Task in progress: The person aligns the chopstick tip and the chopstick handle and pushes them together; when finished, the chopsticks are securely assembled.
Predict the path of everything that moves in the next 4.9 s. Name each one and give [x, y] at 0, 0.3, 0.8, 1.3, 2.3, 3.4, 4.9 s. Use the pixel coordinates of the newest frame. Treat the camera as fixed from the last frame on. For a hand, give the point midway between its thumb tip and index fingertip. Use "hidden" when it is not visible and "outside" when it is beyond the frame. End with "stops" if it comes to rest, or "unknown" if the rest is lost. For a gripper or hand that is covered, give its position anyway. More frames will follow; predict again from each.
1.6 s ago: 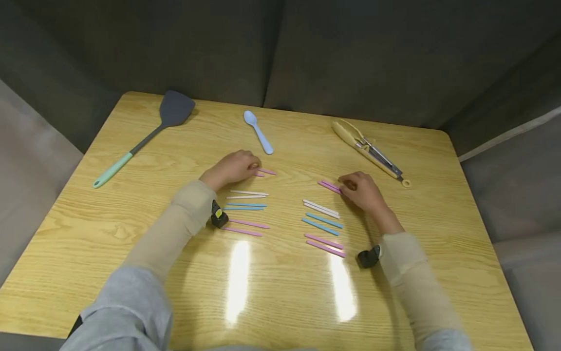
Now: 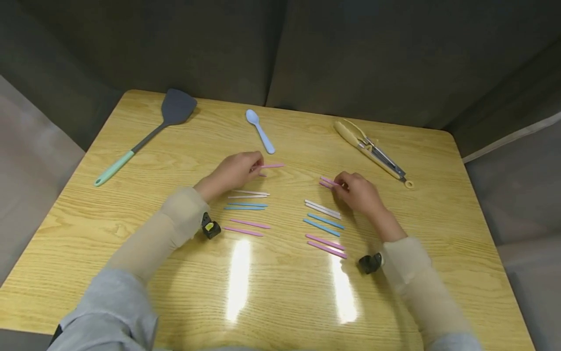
pink chopstick tip: [268, 167] [275, 175] [278, 183] [281, 186] [275, 187] [272, 191] [195, 190]
pink chopstick handle: [334, 183] [326, 190] [321, 193] [320, 192] [314, 193] [310, 194] [208, 162]
left hand: [271, 169] [276, 177] [285, 185] [288, 187] [289, 188] [289, 191] [204, 191]
right hand: [341, 186] [334, 191] [328, 194] [327, 193] [325, 195] [321, 196] [349, 189]

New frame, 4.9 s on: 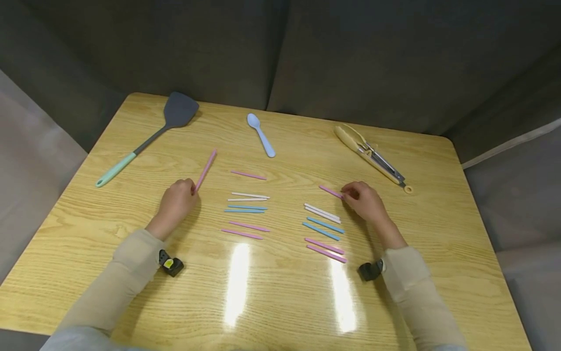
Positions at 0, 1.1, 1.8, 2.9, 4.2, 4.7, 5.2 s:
pink chopstick tip: [250, 175] [250, 175] [261, 175] [277, 173] [277, 184] stops
pink chopstick handle: [333, 192] [333, 192] [333, 191] [327, 188] [316, 188] stops
left hand: [205, 193] [221, 182] [263, 173] [277, 174] [284, 184] stops
right hand: [349, 193] [351, 193] [343, 193] [338, 190] [324, 189] stops

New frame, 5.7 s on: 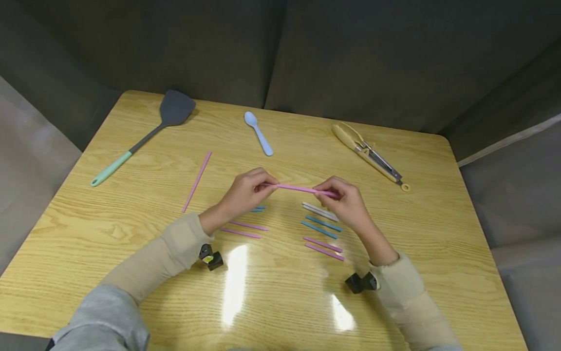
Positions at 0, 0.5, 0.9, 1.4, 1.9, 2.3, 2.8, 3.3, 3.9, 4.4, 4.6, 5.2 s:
pink chopstick tip: [277, 185] [275, 187] [274, 188] [274, 185] [248, 171] [200, 173] [188, 181] [193, 182] [188, 191] stops
pink chopstick handle: [314, 190] [314, 191] [314, 192] [312, 187] [284, 160] [216, 147] [203, 157] stops
white chopstick tip: [251, 194] [251, 194] [251, 194] [251, 194] [251, 194] [251, 194] [251, 194] [251, 194] [251, 194] [258, 195] [258, 193] [266, 183]
white chopstick handle: [320, 209] [320, 209] [320, 209] [320, 209] [320, 209] [320, 209] [320, 209] [320, 209] [320, 209] [316, 204] [317, 202] [314, 195]
left hand: [286, 187] [287, 189] [287, 190] [288, 187] [254, 175] [210, 174] [196, 182] [206, 181] [259, 194] [263, 195] [263, 193] [273, 185]
right hand: [323, 193] [323, 193] [323, 194] [323, 189] [326, 187] [328, 199] [328, 207] [326, 209] [327, 206] [327, 206] [329, 204] [324, 195]

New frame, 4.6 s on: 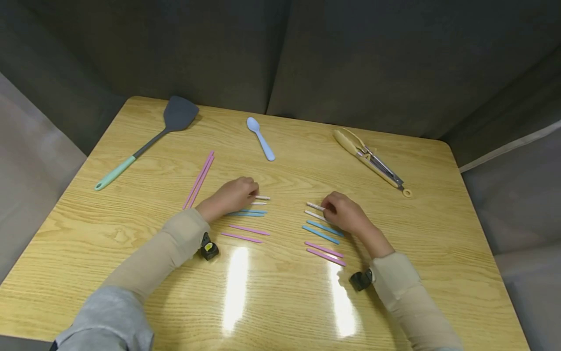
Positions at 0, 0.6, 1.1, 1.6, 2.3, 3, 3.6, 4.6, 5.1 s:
white chopstick tip: [259, 197] [268, 188] [277, 188] [277, 188] [275, 189] [273, 191] [271, 189] [236, 175] [189, 171]
white chopstick handle: [318, 207] [316, 199] [316, 194] [313, 193] [310, 192] [309, 193] [308, 194] [267, 158] [209, 144]
left hand: [265, 197] [275, 189] [285, 189] [286, 189] [286, 191] [287, 193] [285, 193] [243, 179] [200, 174]
right hand: [330, 209] [325, 199] [323, 194] [319, 193] [317, 194] [317, 196] [317, 196] [330, 210] [326, 219]

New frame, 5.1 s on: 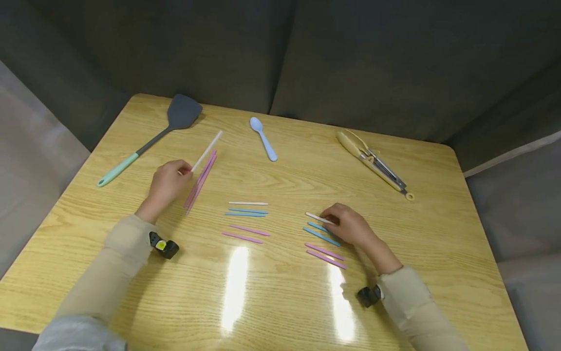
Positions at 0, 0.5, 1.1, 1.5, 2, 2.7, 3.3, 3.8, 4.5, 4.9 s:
white chopstick tip: [192, 170] [187, 179] [194, 181] [188, 191] stops
white chopstick handle: [212, 143] [200, 156] [206, 161] stops
white chopstick tip: [249, 203] [249, 203] [249, 203] [249, 203] [249, 203] [263, 197] [269, 185] [276, 187] [282, 186] [282, 187]
white chopstick handle: [322, 219] [321, 217] [327, 204] [325, 201] [326, 202] [324, 199] [320, 192] [315, 188] stops
left hand: [202, 173] [196, 181] [204, 181] [244, 186] [264, 202] [267, 196] [278, 182] [287, 185] stops
right hand: [328, 221] [332, 220] [336, 206] [334, 203] [334, 204] [332, 201] [328, 192] [322, 188] stops

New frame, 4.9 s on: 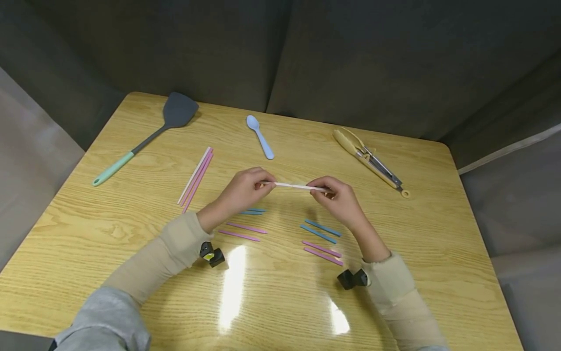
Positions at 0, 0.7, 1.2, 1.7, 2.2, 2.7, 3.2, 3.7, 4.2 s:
white chopstick tip: [277, 183] [274, 184] [275, 184] [275, 186] [252, 182] [204, 175] [181, 178] [187, 180] hidden
white chopstick handle: [310, 188] [310, 189] [311, 189] [312, 189] [287, 168] [220, 147] [196, 156] [200, 159] [200, 159]
left hand: [285, 185] [285, 186] [288, 186] [289, 188] [260, 186] [216, 175] [190, 178] [195, 179] [229, 185]
right hand: [317, 189] [316, 190] [319, 190] [322, 189] [333, 205] [330, 228] stops

